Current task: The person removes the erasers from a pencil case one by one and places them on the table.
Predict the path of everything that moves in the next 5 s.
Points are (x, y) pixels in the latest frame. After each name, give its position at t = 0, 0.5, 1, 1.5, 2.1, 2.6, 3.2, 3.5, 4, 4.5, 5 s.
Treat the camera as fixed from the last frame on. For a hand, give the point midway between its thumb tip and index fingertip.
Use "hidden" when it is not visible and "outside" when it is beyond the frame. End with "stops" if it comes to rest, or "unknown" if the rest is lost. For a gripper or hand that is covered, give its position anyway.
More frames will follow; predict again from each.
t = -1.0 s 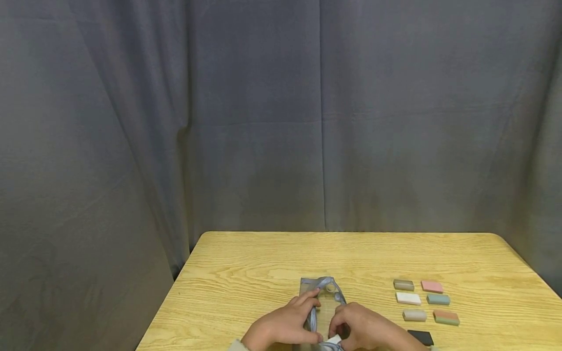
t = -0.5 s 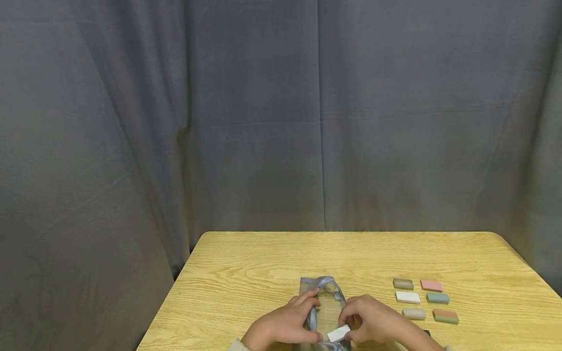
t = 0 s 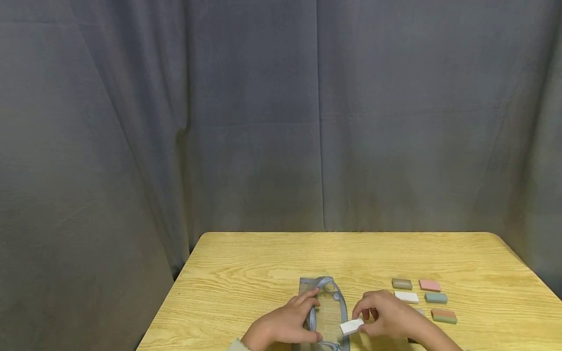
white eraser: (352, 327) (368, 319) (385, 317) (400, 316) (423, 319) (436, 322) (448, 330) (451, 334) stops
right hand: (353, 316) (368, 311) (385, 309) (397, 308) (419, 313) (431, 315) (445, 323) (448, 326) stops

